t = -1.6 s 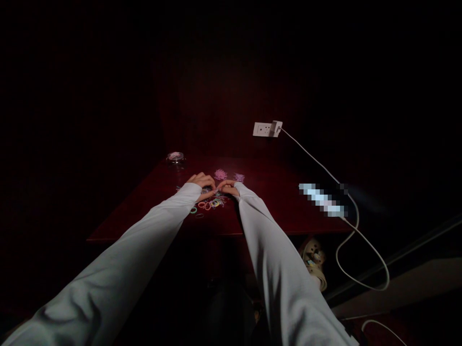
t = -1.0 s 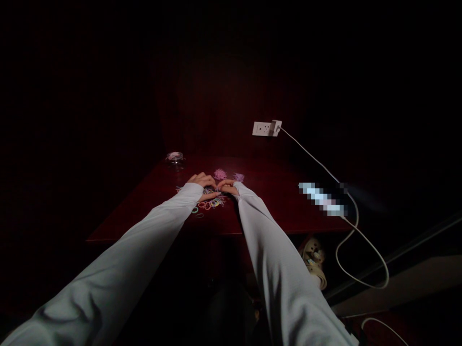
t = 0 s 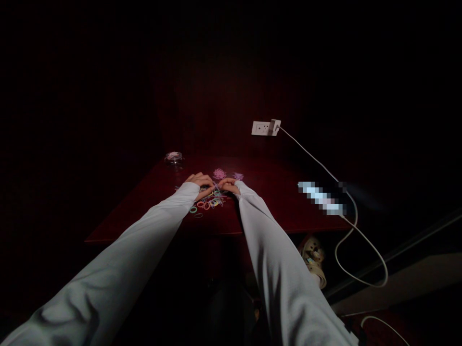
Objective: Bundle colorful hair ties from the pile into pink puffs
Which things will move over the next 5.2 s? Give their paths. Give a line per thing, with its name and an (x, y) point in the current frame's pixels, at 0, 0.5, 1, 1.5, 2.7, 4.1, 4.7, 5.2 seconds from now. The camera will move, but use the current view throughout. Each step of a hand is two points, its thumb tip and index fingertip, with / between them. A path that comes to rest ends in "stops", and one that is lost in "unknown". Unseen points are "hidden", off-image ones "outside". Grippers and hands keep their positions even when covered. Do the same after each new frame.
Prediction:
small purple hair tie: (217, 186) (216, 186) (215, 186) (216, 187) (245, 178) hidden hidden hidden
right hand: (216, 186)/(219, 185) (215, 188)/(219, 187) (213, 189)/(217, 186) (214, 189)/(218, 188) (248, 177)/(245, 176) (246, 174)/(243, 180) (221, 178)/(220, 179) unknown

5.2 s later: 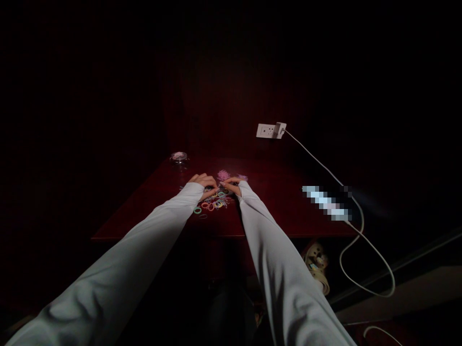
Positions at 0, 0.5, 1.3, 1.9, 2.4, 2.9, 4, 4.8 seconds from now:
left hand: (217, 188)/(215, 191) (218, 188)/(216, 191) (214, 180)/(216, 179) (208, 177)/(210, 180) (208, 177)/(208, 181) (209, 180)/(209, 183) (214, 194)/(219, 196) (214, 198)/(217, 197)

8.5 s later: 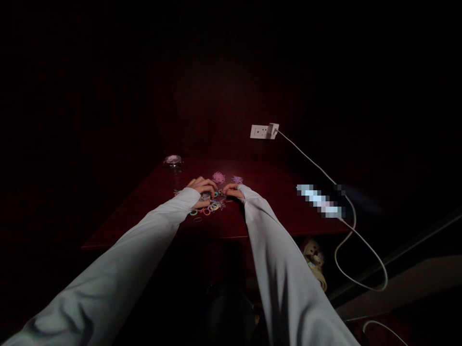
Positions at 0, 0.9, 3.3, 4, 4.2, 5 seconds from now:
left hand: (210, 202)/(212, 199) (209, 203)/(212, 198) (217, 188)/(217, 188) stops

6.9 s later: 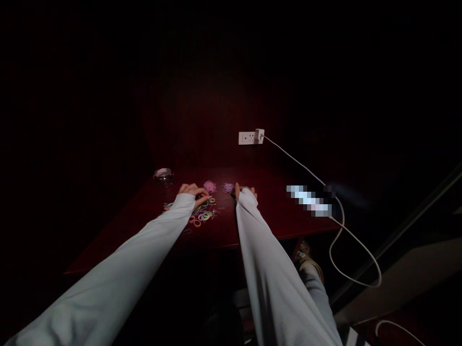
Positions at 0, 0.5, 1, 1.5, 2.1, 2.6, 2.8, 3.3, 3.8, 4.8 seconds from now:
small purple hair tie: hidden hidden hidden hidden (217, 206) (217, 201) (217, 200) (212, 198) (212, 197) hidden
left hand: (208, 194)/(206, 195) (208, 180)/(208, 177) (207, 198)/(208, 199) (201, 201)/(206, 203) (211, 209)/(215, 204) (211, 202)/(211, 202) (209, 197)/(206, 201) (209, 198)/(209, 200) (207, 194)/(208, 197) (201, 190)/(201, 194)
right hand: (235, 183)/(232, 190) (233, 183)/(231, 191) (218, 188)/(220, 196) (219, 211)/(218, 209) (215, 206)/(218, 207) (213, 198)/(219, 198) (212, 198)/(219, 200) (212, 201)/(214, 200) (209, 197)/(211, 201) unknown

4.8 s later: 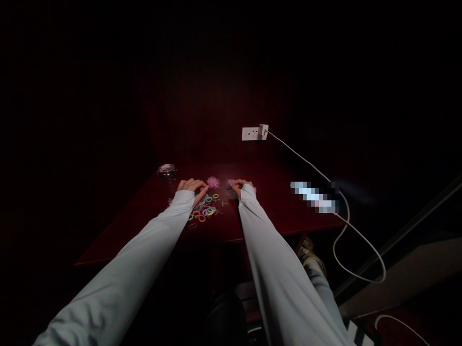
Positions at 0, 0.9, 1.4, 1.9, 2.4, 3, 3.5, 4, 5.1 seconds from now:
left hand: (206, 187)/(205, 190) (204, 189)/(203, 193) (203, 189)/(203, 193) (204, 185)/(203, 193) (209, 210)/(209, 206) (207, 205)/(208, 205) (206, 205)/(208, 204) (206, 205)/(208, 205) (213, 205)/(210, 207)

